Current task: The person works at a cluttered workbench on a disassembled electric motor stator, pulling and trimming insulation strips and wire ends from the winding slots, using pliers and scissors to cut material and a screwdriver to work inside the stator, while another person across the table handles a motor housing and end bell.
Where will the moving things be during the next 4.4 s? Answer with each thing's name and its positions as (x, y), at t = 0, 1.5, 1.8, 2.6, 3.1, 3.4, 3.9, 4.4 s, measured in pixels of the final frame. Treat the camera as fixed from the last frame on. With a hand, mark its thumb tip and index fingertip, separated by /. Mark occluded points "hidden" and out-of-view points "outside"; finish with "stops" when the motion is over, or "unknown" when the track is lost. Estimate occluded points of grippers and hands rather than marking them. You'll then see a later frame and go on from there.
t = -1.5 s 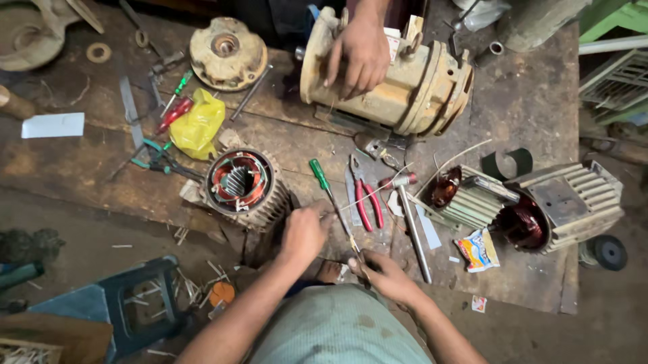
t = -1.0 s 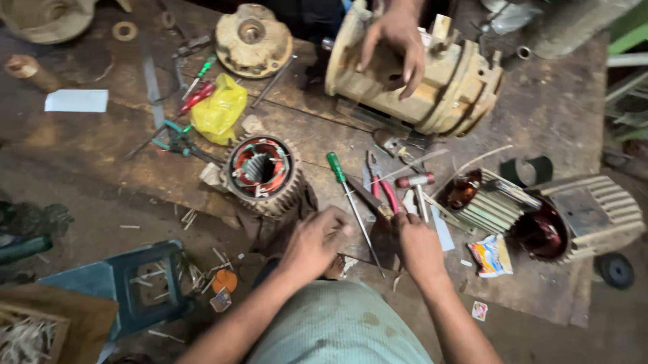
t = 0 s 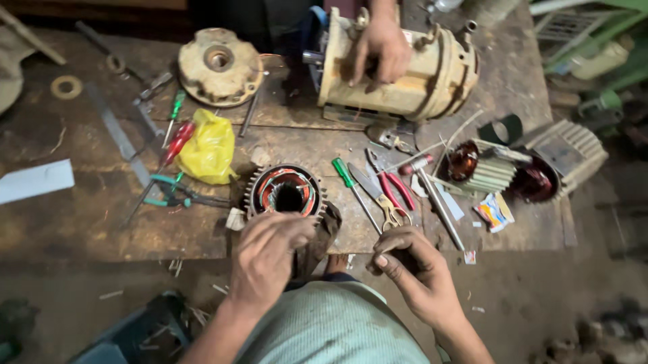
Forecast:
thin white insulation sleeve: (410, 160) (410, 160) (410, 160) (410, 160) (410, 160) (430, 169) (365, 192) (346, 218)
short white sleeve piece: hidden (378, 258) (344, 236) (277, 219) (250, 223) (248, 211) stops
left hand: (290, 234)/(306, 217) (312, 256)/(335, 240) (312, 250)/(324, 227) (279, 242)/(288, 235) (238, 234)/(236, 243) (300, 253)/(295, 248) (331, 215)/(328, 207) (336, 239)/(338, 217)
right hand: (382, 259)/(382, 253) (352, 267)/(362, 259) (322, 248)/(337, 240) (354, 329)/(342, 316) (395, 200)/(394, 186) (391, 175)/(387, 170) (399, 203)/(401, 194) (353, 227)/(358, 225)

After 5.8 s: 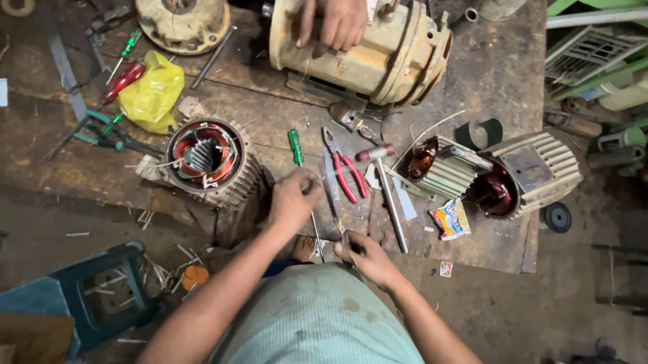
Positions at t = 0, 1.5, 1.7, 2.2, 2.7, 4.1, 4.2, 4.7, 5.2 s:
brass-handled scissors: (340, 229) (319, 198) (319, 198) (319, 198) (319, 198) (319, 198) (319, 198) (319, 198) (339, 226)
thin white insulation sleeve: (332, 175) (331, 138) stops
short white sleeve piece: hidden hidden (359, 271) (327, 276) (311, 269) (240, 224) (229, 203) (226, 182) (223, 163)
left hand: (318, 184)/(312, 176) (248, 156)/(254, 147) (248, 161)/(254, 150) (275, 233)/(280, 218) (271, 234)/(273, 215) (245, 221)/(257, 207) (236, 230)/(256, 220) (238, 174)/(239, 161) (360, 212)/(370, 202)
right hand: (334, 247)/(342, 251) (281, 181)/(289, 179) (362, 263)/(367, 263) (319, 269)/(328, 262) (301, 265)/(319, 260) (254, 255)/(253, 246) (243, 265)/(242, 249) (290, 254)/(310, 223) (327, 251)/(344, 233)

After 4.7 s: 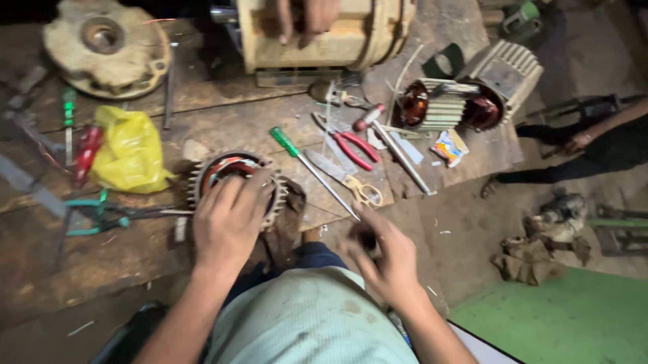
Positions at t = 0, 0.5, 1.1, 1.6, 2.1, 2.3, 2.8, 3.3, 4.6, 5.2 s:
brass-handled scissors: (349, 181) (354, 197) (398, 217) (369, 173) (372, 156) (378, 161) stops
long curved cream insulation sleeve: (400, 76) (400, 76) (398, 65) (382, 110) (362, 95) stops
short white sleeve piece: (274, 208) (258, 192) (258, 192) (258, 192) hidden hidden hidden hidden hidden hidden
cream-sleeved copper lead wire: hidden hidden hidden hidden (354, 178) (372, 200) (367, 221) (317, 248) (292, 247) (235, 241)
left hand: (266, 195)/(265, 182) (381, 177)/(385, 164) (363, 128)/(359, 117) (338, 161)/(337, 146) (341, 188)/(340, 185) (356, 206)/(356, 203) (352, 235)/(342, 228) (192, 200)/(211, 187) (324, 275)/(301, 221) (308, 331)/(308, 318)
right hand: (349, 242)/(356, 207) (353, 223)/(359, 200) (397, 246)/(401, 250) (376, 202)/(377, 205) (388, 168)/(382, 149) (379, 210)/(366, 195) (375, 210)/(362, 206) (341, 241)/(336, 234) (307, 255)/(304, 231) (267, 255)/(267, 238)

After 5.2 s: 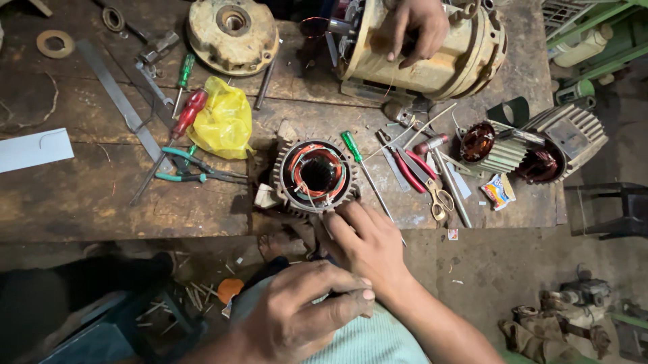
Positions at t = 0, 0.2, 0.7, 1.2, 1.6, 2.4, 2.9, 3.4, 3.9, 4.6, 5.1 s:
short flat steel blade: (396, 170) (396, 170) (396, 170) (396, 170) (397, 184) (400, 221) (307, 235) (292, 238) (327, 219) (302, 225) (291, 246)
cream-sleeved copper lead wire: (316, 212) (306, 200) (304, 191) (306, 196) (306, 196) (301, 199) (292, 207) (292, 207) (292, 199) stops
left hand: (359, 311)/(370, 295) (341, 317)/(359, 298) (339, 308)/(352, 298) (287, 251)/(262, 217) (284, 253)/(271, 227) (298, 230)/(297, 223) (279, 261)/(284, 258) (287, 261)/(291, 254) (270, 234)/(277, 230) (273, 274)/(280, 260) (266, 272)/(271, 253)
right hand: (323, 238)/(329, 223) (302, 215)/(321, 221) (296, 201)/(309, 195) (392, 189)/(401, 178) (405, 209)/(411, 203) (408, 248)/(400, 240) (322, 248)/(321, 237) (317, 240)/(316, 231) (345, 231)/(345, 228) (319, 244)/(312, 231) (319, 246)/(311, 233)

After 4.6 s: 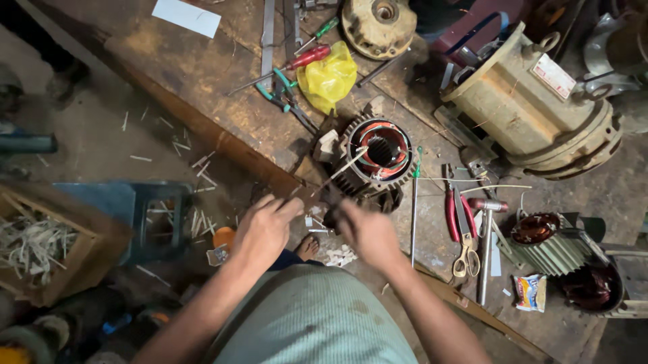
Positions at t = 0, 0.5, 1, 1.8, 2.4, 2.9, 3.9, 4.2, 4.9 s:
short flat steel blade: (335, 194) (317, 204) (316, 214) (330, 197) (318, 208) (343, 181) (339, 188) (337, 193) (319, 203)
left hand: (285, 219)/(298, 211) (281, 214)/(295, 202) (295, 213)/(295, 212) (283, 217)/(299, 202) (285, 218)/(300, 199) (301, 209)/(303, 205) (284, 216)/(299, 198) (288, 219)/(297, 204) (280, 216)/(298, 195)
right hand: (336, 226)/(337, 212) (335, 226)/(335, 211) (327, 227)/(326, 213) (338, 216)/(342, 207) (333, 228)/(330, 209) (349, 209)/(356, 191) (348, 214)/(349, 200) (347, 220)/(346, 203) (334, 227)/(335, 210)

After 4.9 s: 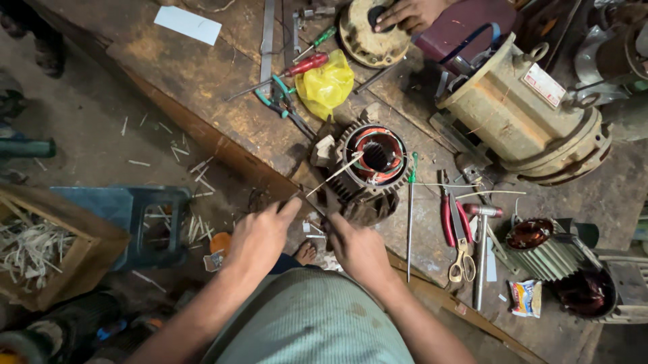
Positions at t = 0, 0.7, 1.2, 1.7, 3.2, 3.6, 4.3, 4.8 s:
short flat steel blade: (316, 207) (330, 199) (331, 197) (345, 187) (313, 218) (328, 195) (310, 209) (351, 180)
left hand: (277, 220)/(295, 200) (292, 215)/(297, 210) (287, 220)/(297, 208) (300, 214)/(304, 208) (289, 219)/(291, 209) (273, 219)/(293, 202) (282, 220)/(293, 206) (301, 211)/(300, 207)
right hand: (331, 231)/(332, 215) (339, 223)/(338, 214) (348, 223)/(345, 209) (349, 215)/(352, 198) (328, 231)/(326, 216) (340, 221)/(338, 204) (328, 228)/(328, 211) (350, 214)/(358, 196)

